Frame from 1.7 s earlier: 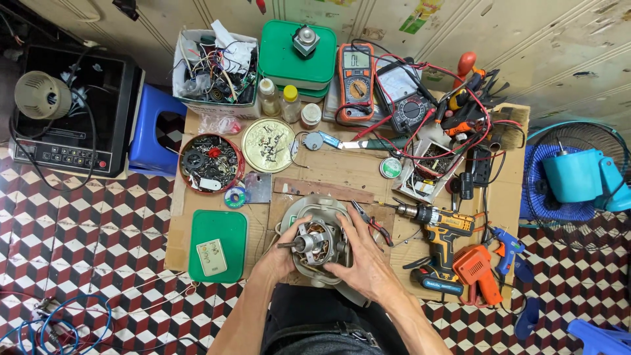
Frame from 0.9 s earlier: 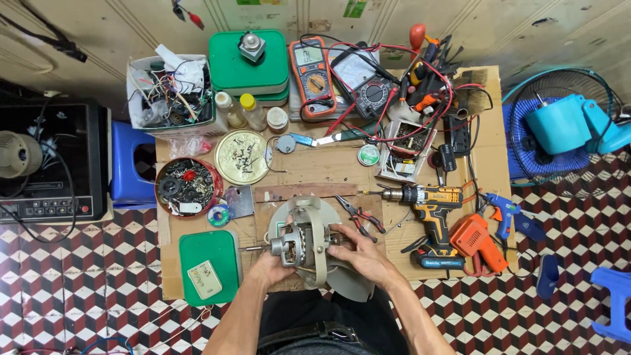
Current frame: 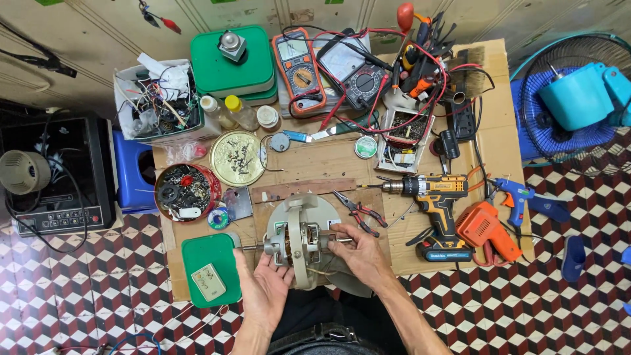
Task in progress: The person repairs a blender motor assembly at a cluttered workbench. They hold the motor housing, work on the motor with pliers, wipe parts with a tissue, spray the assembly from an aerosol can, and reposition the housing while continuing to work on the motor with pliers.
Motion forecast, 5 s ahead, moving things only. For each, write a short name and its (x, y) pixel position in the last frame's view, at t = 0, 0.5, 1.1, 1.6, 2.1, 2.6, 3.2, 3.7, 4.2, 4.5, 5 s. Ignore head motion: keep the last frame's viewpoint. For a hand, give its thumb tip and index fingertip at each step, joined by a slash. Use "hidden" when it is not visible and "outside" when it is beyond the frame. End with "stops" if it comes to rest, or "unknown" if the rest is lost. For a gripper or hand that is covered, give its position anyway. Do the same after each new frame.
left hand: (235, 251)/(280, 240) (265, 243)/(287, 238) (259, 248)/(282, 242) (259, 250)/(281, 241) (258, 250)/(282, 243) (258, 250)/(281, 243) (259, 251)/(280, 244) (259, 250)/(279, 243) (261, 256)/(275, 240) (261, 257)/(266, 244) (265, 263)/(267, 248)
right hand: (330, 246)/(330, 228) (328, 252)/(327, 232) (328, 257)/(324, 233) (327, 258)/(322, 235) (327, 257)/(323, 232) (325, 258)/(323, 233) (325, 260)/(322, 235) (325, 261)/(322, 236) (327, 258)/(322, 232) (327, 254)/(319, 232) (327, 244)/(319, 225)

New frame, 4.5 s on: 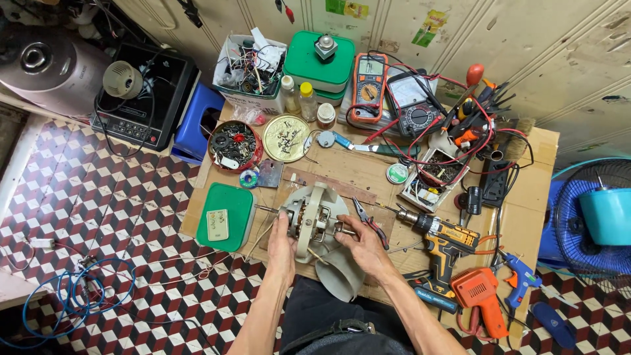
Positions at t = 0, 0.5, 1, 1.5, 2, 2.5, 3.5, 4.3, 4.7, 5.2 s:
grey motor assembly in plastic housing: (314, 222) (313, 221) (302, 220) (304, 222) (304, 222) (302, 220) (310, 221) (307, 221) (309, 221) (317, 221)
left hand: (281, 215)/(287, 212) (285, 217)/(289, 210) (286, 220)/(287, 212) (297, 226)/(289, 213) (303, 228)/(290, 211) (320, 236)/(285, 208) (323, 234)/(295, 208) (321, 237)/(292, 203) (319, 239)/(293, 200) (323, 236)/(292, 199)
right hand: (337, 238)/(338, 219) (341, 230)/(339, 213) (307, 245)/(313, 201) (312, 245)/(316, 201) (312, 250)/(320, 201) (321, 244)/(330, 198) (324, 244)/(331, 205) (321, 241)/(329, 204) (322, 245)/(330, 205) (360, 246)/(373, 212)

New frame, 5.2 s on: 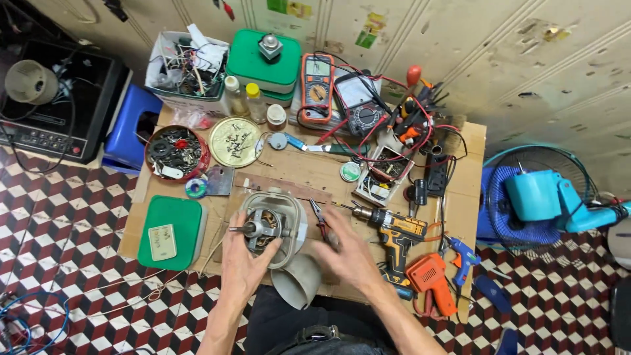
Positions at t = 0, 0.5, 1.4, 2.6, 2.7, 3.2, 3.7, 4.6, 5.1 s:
grey motor assembly in plastic housing: (270, 229) (276, 228) (259, 230) stops
thin metal tweezers: hidden hidden (306, 256) (323, 236) (326, 237) (328, 241) (329, 240) (329, 247) (331, 248)
left hand: (277, 243)/(241, 210) (249, 233)/(247, 216) (257, 240)/(251, 227) (273, 246)/(236, 218) (275, 247)/(238, 220) (274, 247)/(239, 218) (274, 249)/(241, 218) stops
right hand: (316, 247)/(325, 212) (366, 246)/(361, 239) (280, 238)/(268, 228) (290, 229)/(279, 233) (289, 230)/(281, 235) (293, 235)/(284, 238) (295, 237)/(285, 242) (297, 239)/(287, 240) (296, 243)/(286, 242)

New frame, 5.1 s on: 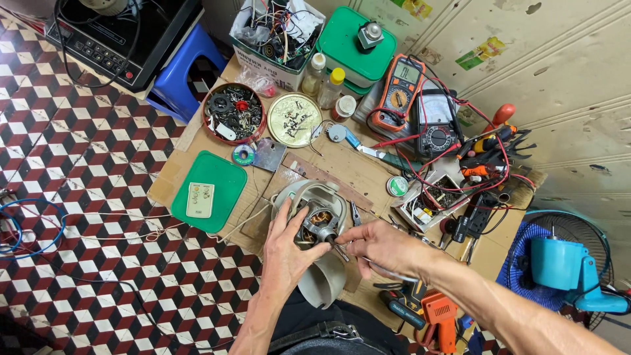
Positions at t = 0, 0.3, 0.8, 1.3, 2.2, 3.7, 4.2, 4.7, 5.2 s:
thin metal tweezers: (380, 266) (373, 281) (375, 285) (365, 291) (350, 181) hidden (364, 184) stops
small white tissue: hidden hidden hidden hidden hidden (318, 122) (332, 230) (327, 244) (324, 244)
left hand: (327, 249)/(305, 208) (326, 250)/(305, 209) (324, 251)/(304, 208) (325, 252)/(305, 211) (324, 249)/(303, 207) (318, 234)/(304, 199) (323, 246)/(306, 200) (321, 254)/(308, 205) (320, 257)/(307, 206)
right hand: (351, 251)/(337, 244) (349, 257)/(337, 248) (351, 257)/(338, 246) (346, 261)/(335, 251) (337, 154)/(329, 150) (318, 121)/(324, 124) (337, 233)/(333, 221) (335, 247)/(326, 237) (339, 265)/(318, 244)

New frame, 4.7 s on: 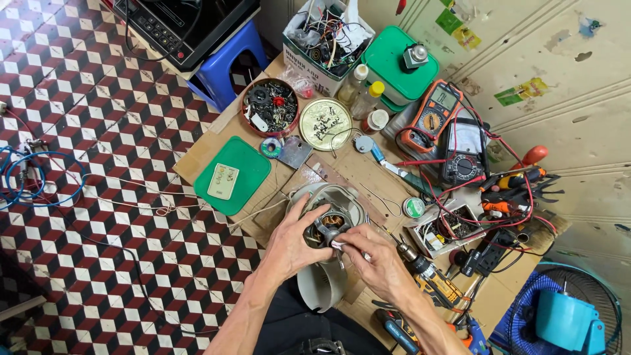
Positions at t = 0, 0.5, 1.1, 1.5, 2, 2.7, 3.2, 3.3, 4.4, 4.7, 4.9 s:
left hand: (331, 255)/(326, 205) (329, 257)/(326, 205) (328, 254)/(325, 204) (327, 255)/(324, 207) (321, 251)/(321, 206) (326, 249)/(318, 200) (321, 248)/(334, 201) (321, 248)/(332, 202) stops
right hand: (346, 250)/(339, 238) (347, 269)/(331, 244) (346, 258)/(333, 239) (339, 260)/(335, 247) (331, 259)/(337, 247) (335, 259)/(343, 240) (333, 248)/(339, 245) (335, 247)/(338, 245) (325, 249)/(333, 237) (329, 236)/(335, 235) (334, 236)/(340, 241)

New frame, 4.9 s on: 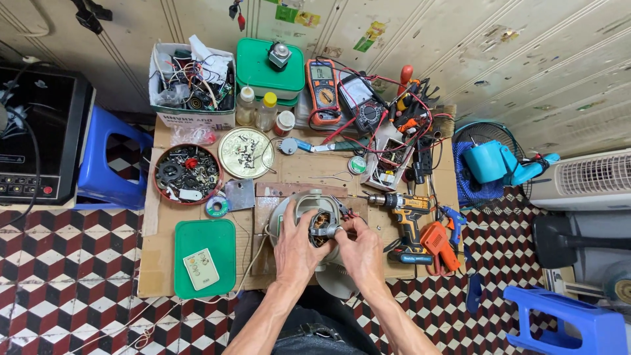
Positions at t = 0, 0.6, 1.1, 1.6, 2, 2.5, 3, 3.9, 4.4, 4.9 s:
small white tissue: hidden hidden hidden hidden (344, 232) (342, 229) (378, 222) (354, 221) (345, 217) (335, 214)
left hand: (332, 244)/(314, 211) (332, 246)/(315, 211) (332, 245)/(316, 211) (332, 245)/(317, 211) (333, 245)/(316, 210) (332, 246)/(317, 211) (335, 243)/(316, 209) (325, 248)/(303, 213) (325, 246)/(296, 228) (298, 248)/(282, 241)
right hand: (340, 231)/(344, 230) (345, 228)/(343, 231) (347, 245)/(342, 228) (342, 236)/(343, 231) (350, 231)/(355, 233) (347, 242)/(343, 234) (383, 234)/(380, 224) (359, 220)/(354, 216) (330, 214)/(326, 209) (340, 213)/(334, 209)

